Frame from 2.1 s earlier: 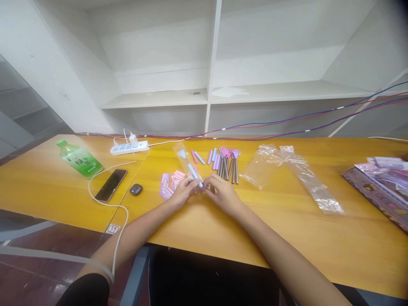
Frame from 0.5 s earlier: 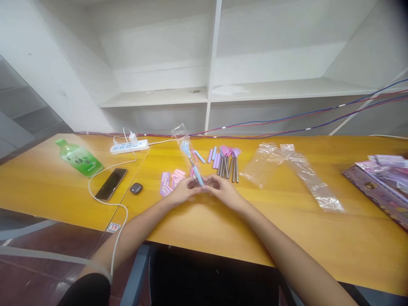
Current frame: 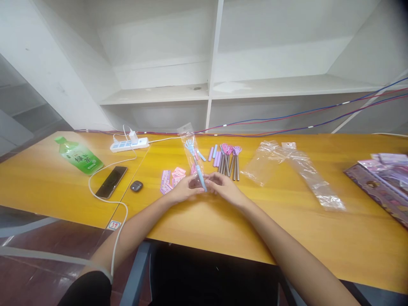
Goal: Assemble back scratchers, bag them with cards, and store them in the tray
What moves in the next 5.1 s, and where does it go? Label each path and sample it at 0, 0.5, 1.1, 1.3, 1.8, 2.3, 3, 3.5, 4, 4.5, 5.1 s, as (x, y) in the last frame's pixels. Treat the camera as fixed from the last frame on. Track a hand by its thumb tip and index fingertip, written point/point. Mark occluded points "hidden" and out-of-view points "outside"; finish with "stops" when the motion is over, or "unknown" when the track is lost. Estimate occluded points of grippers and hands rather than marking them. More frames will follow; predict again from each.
blue back scratcher in clear bag: (195, 160) (197, 161) (196, 162) (196, 161) (197, 161) (211, 175) (202, 198) (198, 213) (175, 201) (174, 201) (185, 213)
pink label card: (178, 173) (178, 173) (178, 173) (178, 173) (178, 173) (178, 173) hidden hidden hidden hidden (214, 170)
left hand: (205, 191)/(210, 176) (206, 191)/(209, 176) (204, 188)/(207, 175) (204, 188)/(208, 178) (205, 189)/(206, 185) (209, 206)/(213, 195) (193, 172)/(197, 170) (199, 180)/(198, 163) (178, 169)/(185, 153) (177, 169)/(185, 154) (199, 183)/(201, 167)
right hand: (205, 181)/(208, 183) (207, 182)/(210, 184) (207, 180)/(208, 179) (204, 184)/(208, 184) (204, 185)/(208, 186) (213, 172)/(214, 176) (200, 190)/(199, 189) (200, 188)/(200, 197) (182, 192)/(179, 180) (178, 187)/(179, 182) (214, 166)/(217, 164)

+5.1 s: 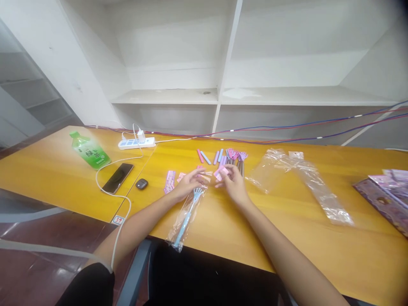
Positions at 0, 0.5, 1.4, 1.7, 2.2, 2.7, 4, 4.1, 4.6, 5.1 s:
pink label card: (221, 173) (217, 173) (212, 180) (211, 180) (208, 180) (208, 178) (209, 178) (208, 180) (207, 181) (206, 185)
left hand: (205, 185)/(207, 170) (203, 182)/(209, 173) (205, 181)/(202, 178) (205, 179)/(201, 178) (204, 177)/(204, 178) (204, 180)/(206, 180) (199, 175)/(205, 174) stops
right hand: (221, 169)/(223, 168) (219, 173)/(221, 173) (213, 186)/(209, 180) (213, 195)/(206, 194) (212, 187)/(206, 183) (213, 180)/(209, 181) (213, 180)/(212, 177) (212, 180)/(211, 179) (215, 181)/(209, 176) (216, 186)/(205, 180)

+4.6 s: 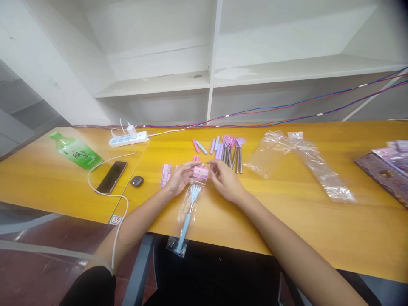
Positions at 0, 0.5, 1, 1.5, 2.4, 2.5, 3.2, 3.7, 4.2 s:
blue back scratcher in clear bag: (190, 212) (190, 213) (191, 212) (195, 211) (194, 211) (194, 211) (194, 210) (198, 212) (204, 211)
left hand: (192, 167)/(201, 164) (193, 168)/(203, 165) (195, 169)/(204, 164) (204, 179)/(204, 164) (204, 177)/(206, 173) (204, 177)/(206, 174) (203, 174)/(200, 171) stops
right hand: (210, 172)/(204, 167) (212, 177)/(200, 172) (209, 172)/(207, 161) (212, 167)/(212, 169) (210, 176)/(205, 177) (210, 177)/(205, 178) (205, 174)/(212, 179) stops

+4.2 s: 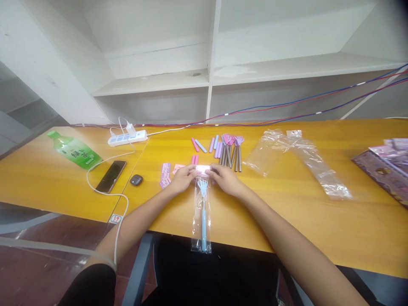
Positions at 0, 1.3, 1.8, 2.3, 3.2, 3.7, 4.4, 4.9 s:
blue back scratcher in clear bag: (203, 209) (268, 169) (343, 183) outside hidden hidden hidden hidden
pink label card: (203, 171) (250, 150) hidden hidden hidden hidden hidden hidden
telescopic metal rod with pink claw: hidden hidden hidden hidden hidden (230, 151) (237, 143) (246, 154)
left hand: (202, 172)/(199, 173) (196, 168)/(195, 169) (198, 177)/(200, 177) (198, 178)/(200, 178) (192, 165)/(195, 160) (197, 169)/(193, 166) (187, 159)/(186, 170) (190, 162)/(190, 171)
right hand: (206, 170)/(213, 177) (286, 196)/(284, 187) unknown

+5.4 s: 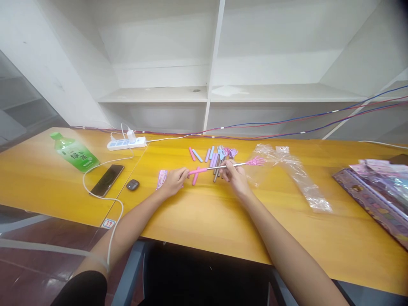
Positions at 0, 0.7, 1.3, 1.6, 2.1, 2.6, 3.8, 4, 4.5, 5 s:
pink handle sleeve: (197, 172) (195, 172) (198, 173) (195, 172) (189, 176) (191, 181) (190, 176) (191, 174) hidden hidden
telescopic metal rod with pink claw: (233, 165) (229, 166) (229, 167) (225, 169) (215, 174) (210, 178) (210, 174) (208, 172) (210, 170) (224, 181)
left hand: (188, 171)/(187, 179) (187, 170)/(187, 177) (189, 173)/(190, 181) (187, 170)/(186, 178) (184, 171)/(181, 182) (185, 175)/(186, 187) (185, 170)/(185, 182) (193, 173)/(188, 178) (200, 176)/(196, 175) (152, 179)/(150, 181)
right hand: (226, 161)/(222, 167) (223, 163)/(213, 169) (217, 166)/(209, 172) (243, 155)/(236, 157) (227, 161)/(226, 166) (216, 167)/(215, 172) (214, 174)/(215, 173) (215, 169)/(217, 172) (214, 171)/(218, 174) (291, 181)/(297, 187)

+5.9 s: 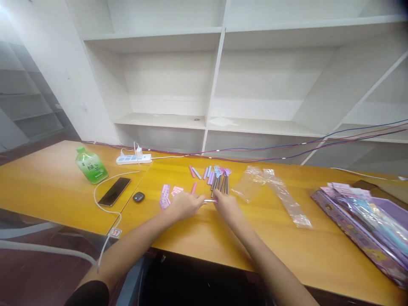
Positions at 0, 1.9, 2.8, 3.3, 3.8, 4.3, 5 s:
pink handle sleeve: hidden (155, 202) hidden hidden (143, 193) hidden hidden
telescopic metal rod with pink claw: (210, 201) (224, 214) (209, 210) (202, 217) (219, 205) (225, 210) (227, 196)
left hand: (204, 203)/(198, 203) (159, 203)/(152, 203) (204, 214)/(195, 211) (198, 218)/(188, 218) (148, 191)/(140, 194) (143, 194)/(138, 197) (161, 187)/(160, 191)
right hand: (219, 198)/(217, 201) (284, 222)/(290, 230) (219, 209)/(218, 213) (210, 218)/(211, 222) unknown

